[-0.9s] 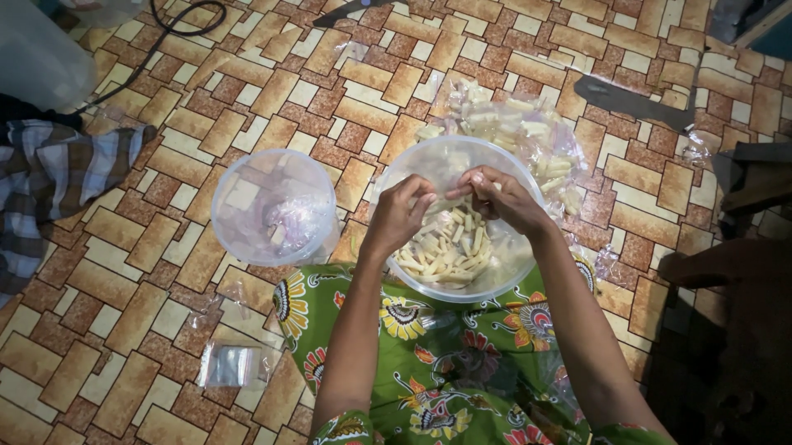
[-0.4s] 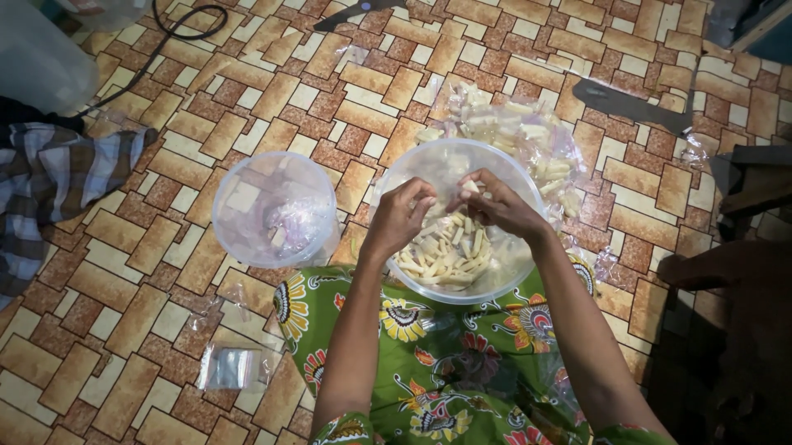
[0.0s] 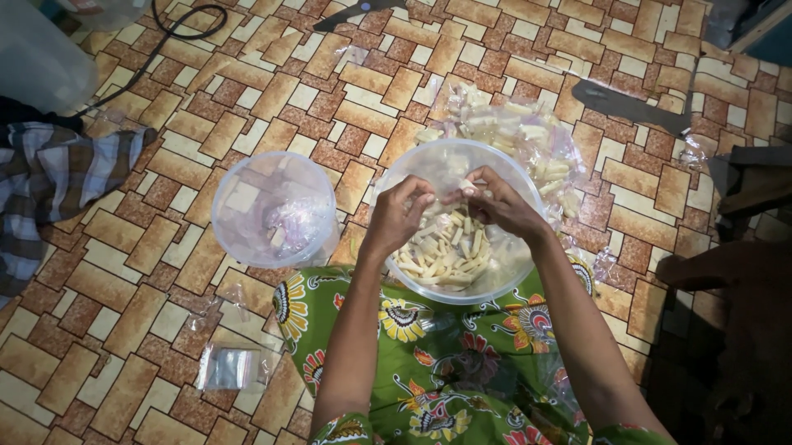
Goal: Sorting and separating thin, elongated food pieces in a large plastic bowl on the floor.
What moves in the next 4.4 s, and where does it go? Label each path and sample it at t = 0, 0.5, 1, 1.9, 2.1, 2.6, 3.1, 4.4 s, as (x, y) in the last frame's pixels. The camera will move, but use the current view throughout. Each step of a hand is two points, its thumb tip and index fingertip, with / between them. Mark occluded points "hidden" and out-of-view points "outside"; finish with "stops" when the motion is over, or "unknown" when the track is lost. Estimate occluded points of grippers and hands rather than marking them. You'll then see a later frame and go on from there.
pale yellow snack stick: (467, 185) (459, 193) (449, 197) hidden hidden hidden hidden hidden
left hand: (430, 198)/(431, 195) (433, 198)/(434, 197) (435, 198)/(434, 197) (439, 205)/(438, 199) (442, 216)/(439, 194) (441, 221)/(443, 185) (443, 212)/(441, 194) (433, 198)/(438, 195)
right hand: (467, 192)/(463, 188) (462, 198)/(450, 187) (459, 200)/(454, 194) (456, 203)/(451, 198) (454, 203)/(453, 196) (453, 206)/(451, 199) (452, 209)/(449, 202) (454, 198)/(453, 190)

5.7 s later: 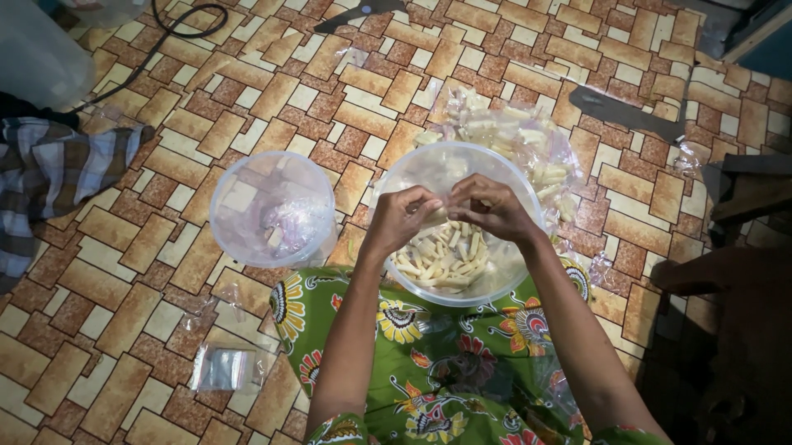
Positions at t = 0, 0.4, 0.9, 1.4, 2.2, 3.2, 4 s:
pale yellow snack stick: hidden hidden (478, 194) (469, 180) (459, 195) (453, 201) hidden
right hand: (446, 216)/(450, 210) (448, 216)/(446, 209) (474, 208)/(460, 189) (468, 188)/(473, 165) (462, 200)/(457, 187) (459, 207)/(450, 195) (456, 212)/(450, 199)

